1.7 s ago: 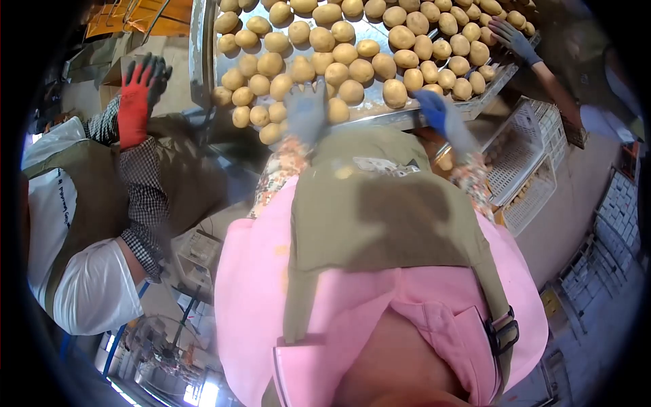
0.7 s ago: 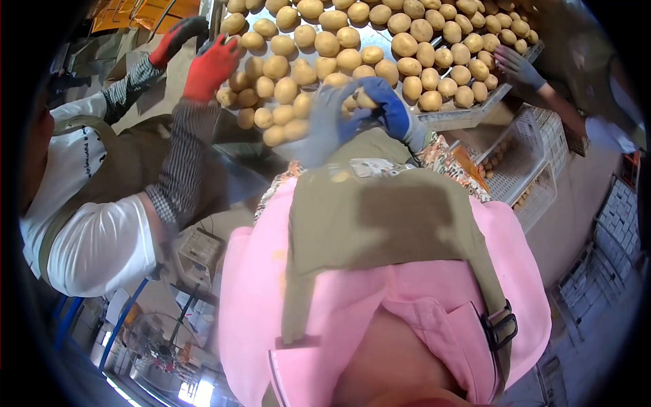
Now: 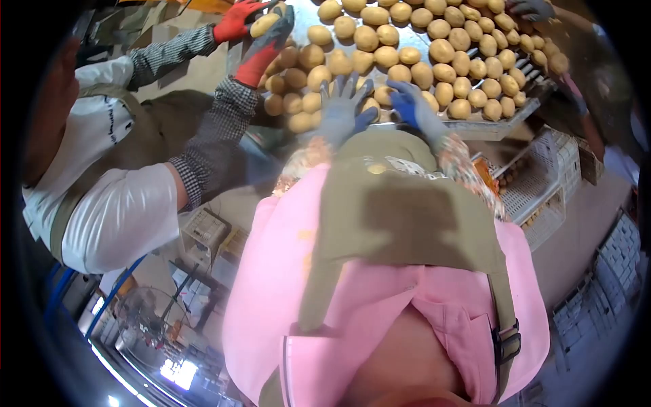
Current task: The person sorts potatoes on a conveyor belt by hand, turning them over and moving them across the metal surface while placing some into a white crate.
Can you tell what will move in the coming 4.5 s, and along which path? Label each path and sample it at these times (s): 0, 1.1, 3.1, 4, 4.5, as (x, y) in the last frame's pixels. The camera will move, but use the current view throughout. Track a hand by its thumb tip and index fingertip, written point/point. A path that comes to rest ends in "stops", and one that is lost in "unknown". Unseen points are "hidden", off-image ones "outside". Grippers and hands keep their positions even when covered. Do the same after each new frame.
left hand: (371, 111)/(367, 83) (289, 108)/(283, 105) (359, 58)/(351, 41) (288, 105)/(271, 88) (364, 22)/(350, 7)
right hand: (398, 102)/(392, 88) (396, 99)/(391, 92) (349, 112)/(339, 106) (427, 13)/(416, 12) (365, 92)/(357, 75)

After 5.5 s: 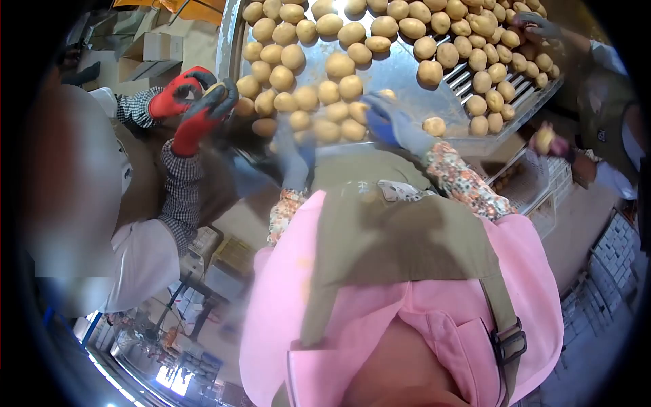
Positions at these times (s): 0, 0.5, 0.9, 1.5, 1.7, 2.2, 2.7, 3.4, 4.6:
oval yellow potato: hidden hidden hidden hidden hidden (294, 117) (286, 111) (354, 128) (378, 126)
left hand: (311, 135)/(288, 121) (305, 129)/(284, 124) (301, 125)/(286, 123) (299, 126)/(287, 124) (302, 124)/(288, 123) (278, 110)/(254, 83) (268, 119)/(290, 106) (368, 151)/(349, 117) (386, 137)/(380, 111)
right hand: (369, 117)/(362, 106) (380, 33)/(376, 15) (365, 57)/(359, 53) (339, 86)/(334, 66) (354, 118)/(343, 100) (411, 116)/(407, 105) (430, 104)/(431, 88) (374, 115)/(364, 117) (430, 106)/(422, 97)

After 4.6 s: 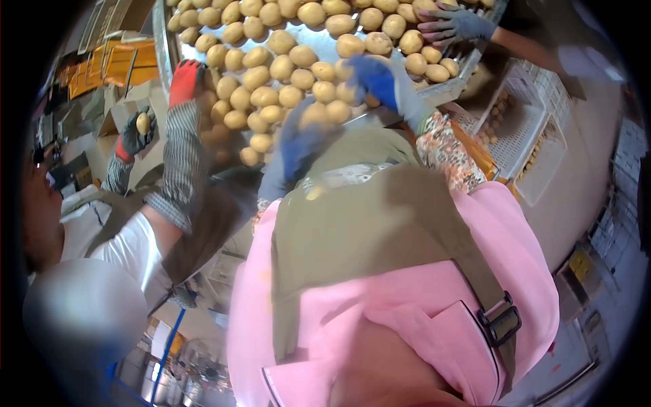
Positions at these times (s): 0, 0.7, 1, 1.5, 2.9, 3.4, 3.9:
large yellow potato: hidden hidden (361, 87) (328, 106) hidden hidden hidden
yellow potato: hidden hidden hidden hidden hidden (311, 72) (315, 93)
left hand: (317, 125)/(310, 102) (293, 91)/(309, 85) (288, 93)/(295, 83) (278, 154)/(252, 143) (294, 114)/(263, 104) (299, 132)/(268, 123) (275, 135)/(274, 117)
right hand: (355, 76)/(347, 71) (324, 105)/(305, 85) (344, 111)/(359, 68) (326, 118)/(318, 98) (289, 14)/outside (295, 66)/(288, 46) (317, 109)/(307, 80)

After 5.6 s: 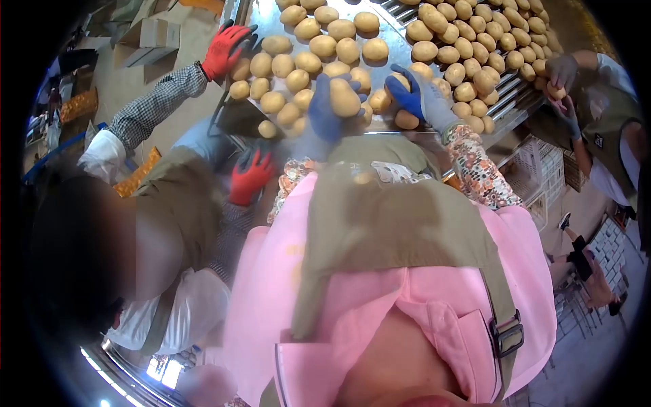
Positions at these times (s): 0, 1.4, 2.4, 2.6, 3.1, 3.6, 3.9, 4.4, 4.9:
round yellow potato: hidden hidden (360, 123) (360, 123) (330, 115) (340, 130) (344, 133) (345, 133) (349, 128)
left hand: (326, 94)/(335, 79) (311, 130)/(285, 114) (309, 114)/(305, 89) (307, 115)/(306, 92) (345, 129)/(320, 101) (361, 143)/(329, 117) (367, 155)/(340, 123) (365, 144)/(336, 117) (368, 145)/(339, 112)
right hand: (394, 85)/(394, 69) (405, 102)/(400, 82) (362, 111)/(350, 101) (380, 92)/(370, 77) (357, 108)/(350, 81) (353, 131)/(339, 117) (353, 145)/(342, 116) (360, 134)/(344, 116) (350, 134)/(342, 101)

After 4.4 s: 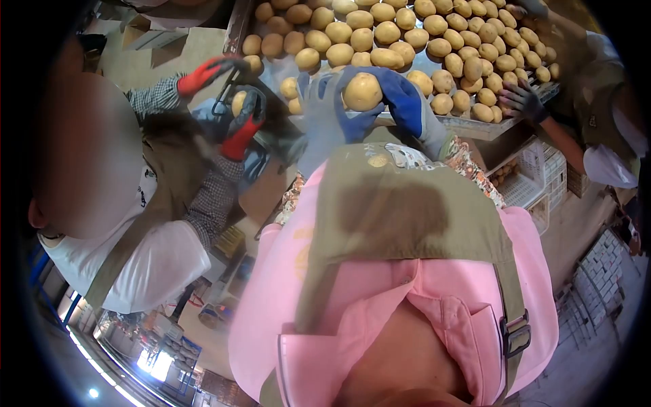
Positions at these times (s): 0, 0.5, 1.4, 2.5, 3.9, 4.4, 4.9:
large oblong potato: hidden hidden hidden (423, 46) (396, 64) (390, 66) (390, 68)
left hand: (381, 105)/(356, 72) (385, 105)/(360, 63) (378, 63)/(384, 45) (329, 76)/(313, 59) (406, 66)/(397, 44) (406, 84)/(403, 53) (392, 59)/(389, 50)
right hand: (378, 88)/(362, 74) (369, 86)/(362, 60) (381, 76)/(380, 62) (441, 50)/(412, 44) (411, 46)/(382, 58) (413, 43)/(385, 49) (401, 45)/(381, 51)

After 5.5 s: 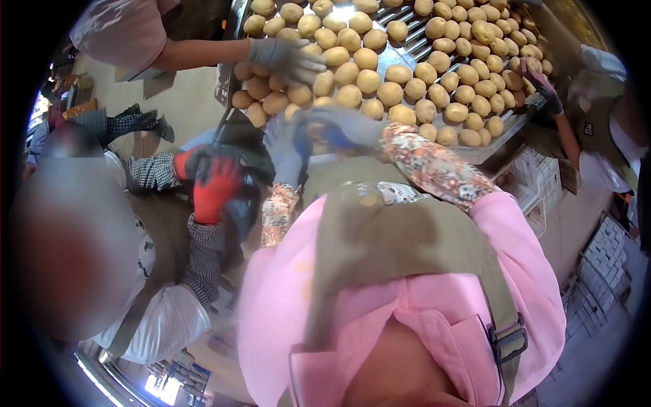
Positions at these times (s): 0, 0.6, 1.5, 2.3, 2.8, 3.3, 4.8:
left hand: (303, 130)/(297, 110) (252, 146)/(260, 139) (262, 148)/(267, 140) (263, 143)/(266, 135) (301, 140)/(277, 125) (284, 148)/(270, 133) (299, 154)/(274, 140)
right hand: (323, 136)/(311, 128) (347, 125)/(330, 115) (373, 131)/(357, 114) (345, 147)/(336, 139) (362, 147)/(351, 140) (331, 140)/(321, 132) (427, 106)/(424, 96)

